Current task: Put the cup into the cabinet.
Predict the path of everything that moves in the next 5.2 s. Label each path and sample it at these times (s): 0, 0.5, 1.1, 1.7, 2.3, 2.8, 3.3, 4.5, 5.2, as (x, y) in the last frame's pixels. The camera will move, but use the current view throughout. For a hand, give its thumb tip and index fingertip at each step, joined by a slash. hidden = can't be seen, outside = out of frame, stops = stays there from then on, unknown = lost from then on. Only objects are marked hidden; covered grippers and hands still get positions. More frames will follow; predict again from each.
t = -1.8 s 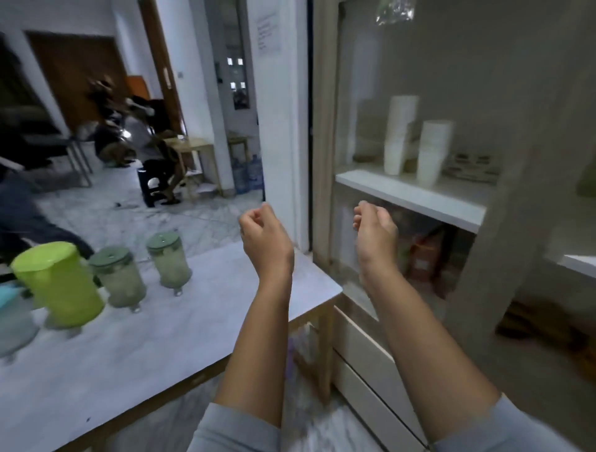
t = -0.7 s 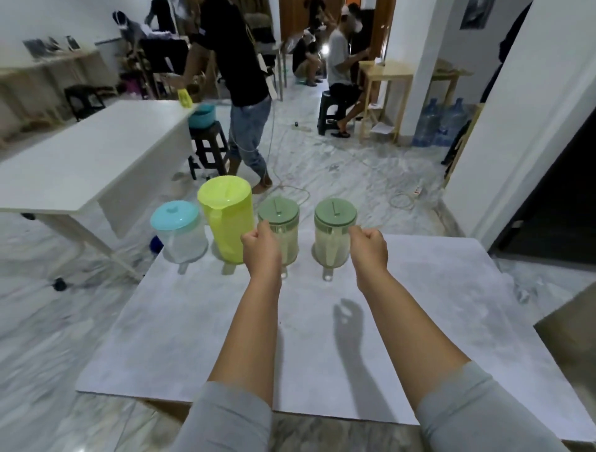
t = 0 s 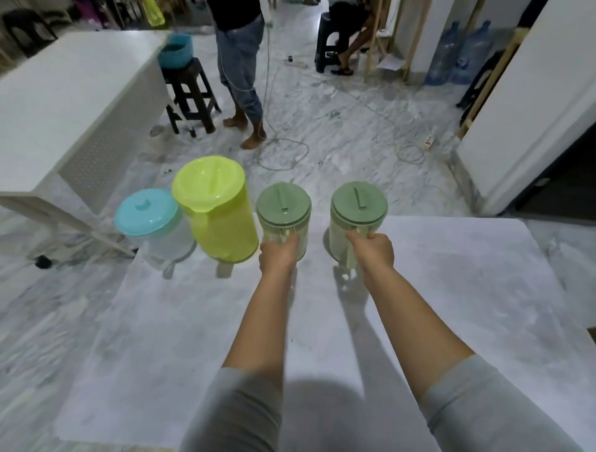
translucent pitcher with green lid: (284, 220) (290, 212) (429, 250) hidden hidden hidden hidden hidden hidden
translucent pitcher with green lid: (356, 221) (364, 230) (575, 333) hidden hidden hidden hidden hidden hidden
left hand: (296, 230)/(271, 244) (300, 203)/(299, 222) (470, 258)/(452, 278) unknown
right hand: (346, 230)/(357, 239) (360, 224)/(357, 230) (589, 362)/(583, 372) unknown

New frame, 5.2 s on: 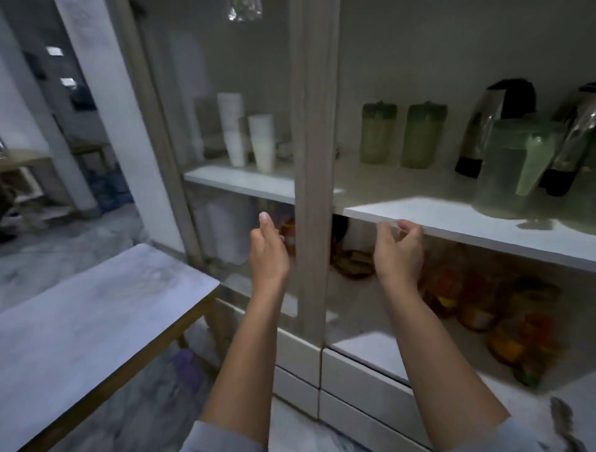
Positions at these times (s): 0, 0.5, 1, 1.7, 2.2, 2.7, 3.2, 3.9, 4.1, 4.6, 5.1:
tall lime-green pitcher: hidden outside outside outside outside outside outside outside outside (152, 275) (277, 321)
clear jug with blue lid: hidden outside outside outside outside outside outside outside outside (83, 273) (218, 279)
left hand: (263, 210)/(284, 228) outside outside outside outside outside outside outside outside (59, 267)/(86, 275) (210, 265)/(221, 285)
right hand: (388, 223)/(402, 218) (152, 229)/(170, 220) outside outside outside outside outside outside outside (150, 238)/(137, 261) (304, 285)/(291, 306)

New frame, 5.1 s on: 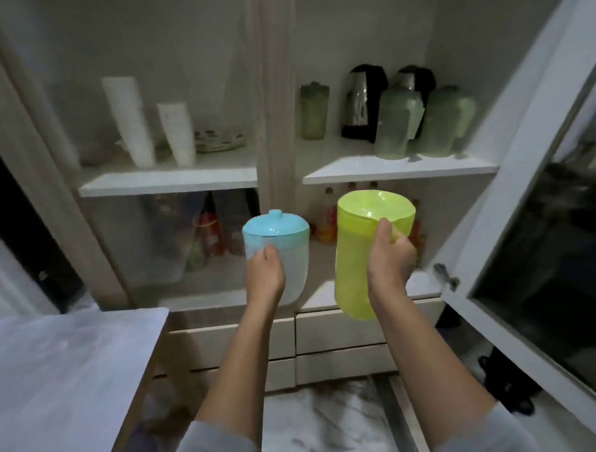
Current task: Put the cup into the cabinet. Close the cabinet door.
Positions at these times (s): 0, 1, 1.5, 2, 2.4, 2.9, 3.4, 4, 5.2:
tall lime-green pitcher: (368, 253) (407, 116) (365, 108) (348, 114) stops
clear jug with blue lid: (277, 254) (332, 109) (314, 110) (309, 120) (310, 120) (317, 125) stops
wood-framed glass cabinet door: (549, 247) (549, 247) (549, 247) (549, 247) (549, 247) (549, 247) (549, 247) (549, 247) outside
left hand: (263, 245)/(282, 259) (330, 109)/(340, 128) (314, 107)/(327, 120) (309, 111)/(314, 125) (314, 114)/(312, 131) (344, 124)/(326, 117) (410, 161)/(399, 153) outside outside
right hand: (384, 216)/(371, 239) (427, 82)/(411, 107) (383, 70)/(374, 88) (365, 67)/(355, 85) (368, 80)/(364, 91) (392, 102)/(392, 102) (486, 137)/(490, 135) outside outside

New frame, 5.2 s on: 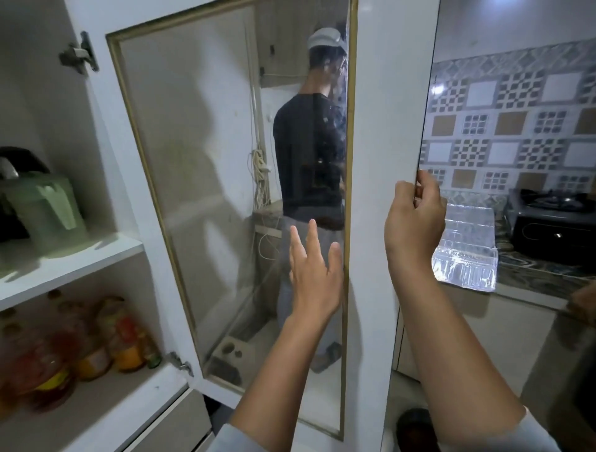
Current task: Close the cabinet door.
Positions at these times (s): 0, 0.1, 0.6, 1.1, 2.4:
wood-framed glass cabinet door: (265, 224) (257, 228) (173, 328) outside outside
left hand: (334, 241)/(312, 216) (328, 252)/(311, 226) (264, 363)/(237, 313) outside unknown
right hand: (403, 180)/(410, 168) (403, 185)/(411, 171) (291, 305)/(305, 241) unknown

